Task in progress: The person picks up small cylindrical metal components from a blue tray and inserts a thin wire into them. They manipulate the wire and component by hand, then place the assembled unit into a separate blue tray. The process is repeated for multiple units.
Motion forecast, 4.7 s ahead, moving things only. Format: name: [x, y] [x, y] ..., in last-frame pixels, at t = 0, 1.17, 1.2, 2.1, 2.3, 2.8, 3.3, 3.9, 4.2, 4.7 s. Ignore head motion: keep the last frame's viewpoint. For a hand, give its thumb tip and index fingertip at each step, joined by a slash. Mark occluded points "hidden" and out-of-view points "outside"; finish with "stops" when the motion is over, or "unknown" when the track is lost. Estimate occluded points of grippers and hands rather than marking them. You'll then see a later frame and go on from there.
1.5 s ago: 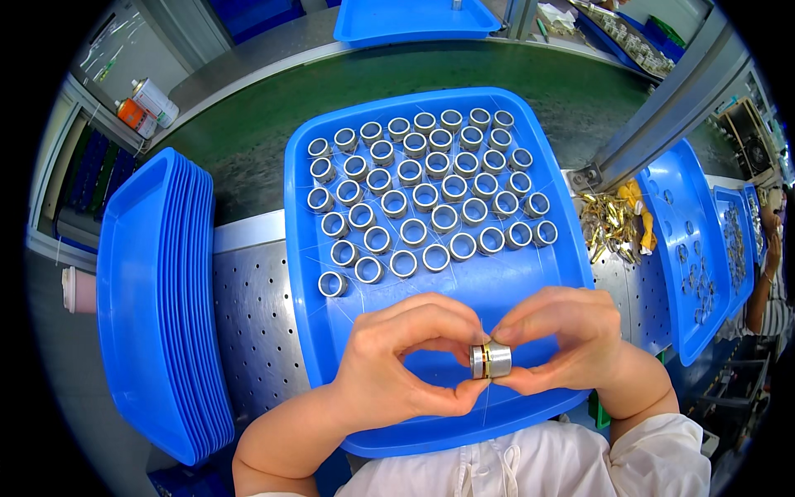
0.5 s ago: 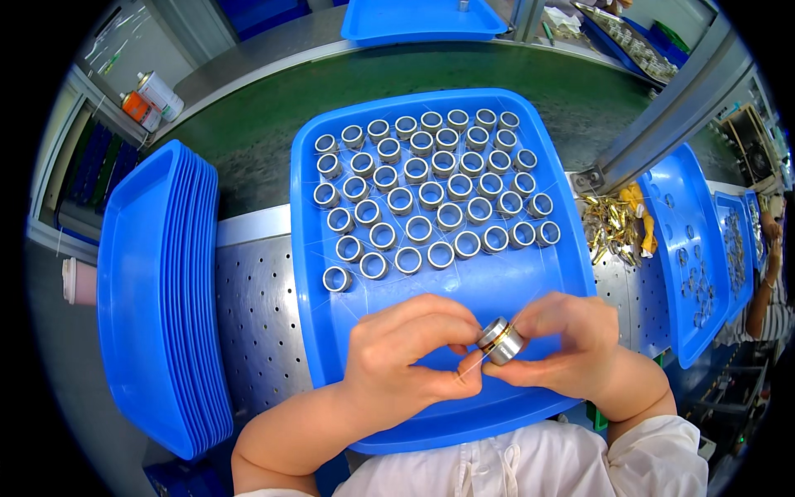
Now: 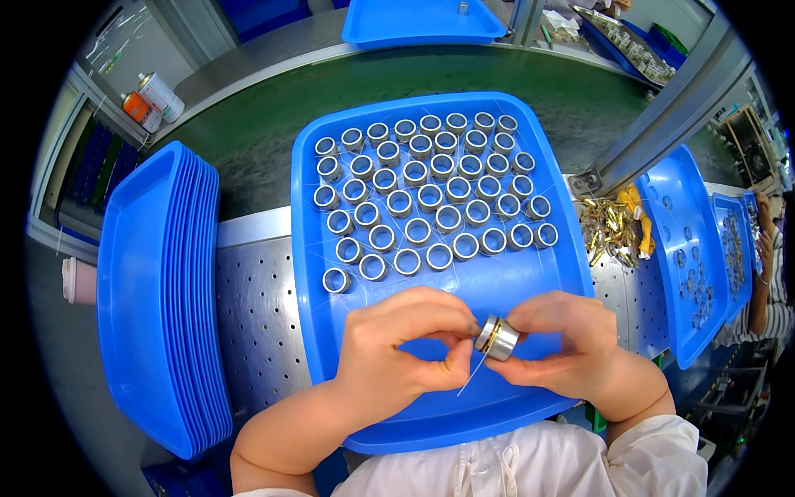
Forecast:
metal cylinder with brass ring and thin wire: [497, 338] [491, 332] [491, 332] [492, 337] [492, 337] [490, 329] [492, 335] [490, 328] [494, 333] [492, 321]

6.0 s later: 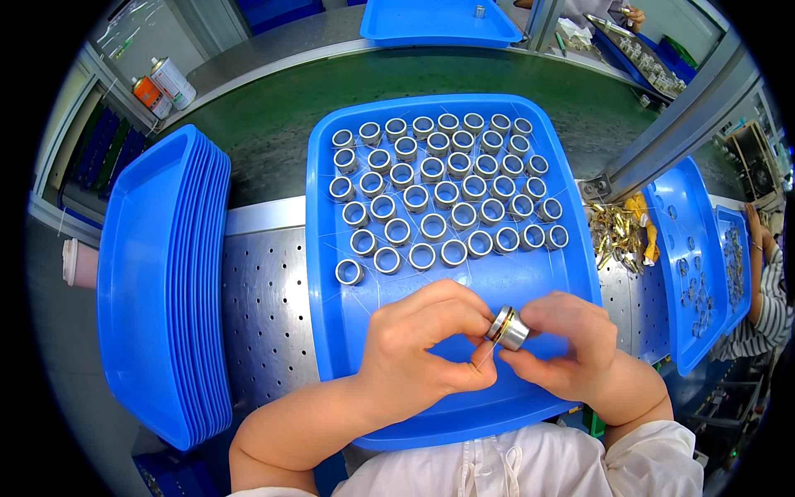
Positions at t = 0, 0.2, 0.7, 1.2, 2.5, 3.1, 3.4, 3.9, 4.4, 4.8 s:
left hand: [479, 350]/[487, 330] [481, 344]/[495, 318] [478, 343]/[487, 319] [475, 344]/[486, 323] [477, 342]/[488, 319] [482, 340]/[491, 317] [485, 343]/[491, 327] [489, 340]/[496, 316] [487, 341]/[497, 318] [508, 364]/[512, 307]
right hand: [499, 354]/[522, 316] [505, 341]/[528, 309] [504, 342]/[521, 306] [503, 347]/[524, 313] [509, 342]/[510, 318] [514, 339]/[515, 315] [505, 348]/[525, 314] [513, 338]/[526, 318] [507, 348]/[536, 313] [509, 347]/[531, 330]

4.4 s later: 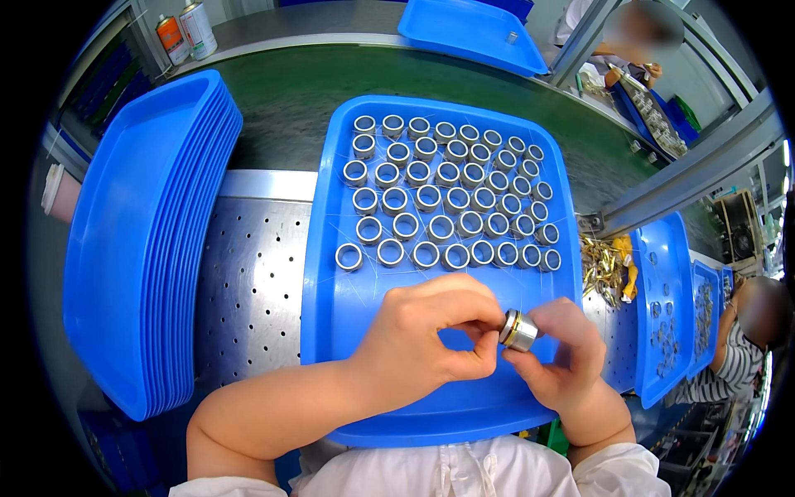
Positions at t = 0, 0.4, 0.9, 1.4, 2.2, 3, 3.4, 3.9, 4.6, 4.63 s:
left hand: [482, 345]/[497, 323] [500, 369]/[511, 315] [486, 334]/[489, 294] [488, 354]/[499, 329] [494, 371]/[500, 347] [490, 356]/[502, 332] [486, 353]/[502, 332] [491, 357]/[503, 336] [484, 353]/[497, 337] [485, 353]/[498, 337]
right hand: [497, 355]/[535, 323] [499, 355]/[529, 337] [516, 349]/[516, 325] [509, 343]/[513, 326] [512, 343]/[522, 333] [509, 343]/[521, 333] [511, 341]/[515, 326] [514, 343]/[527, 333] stops

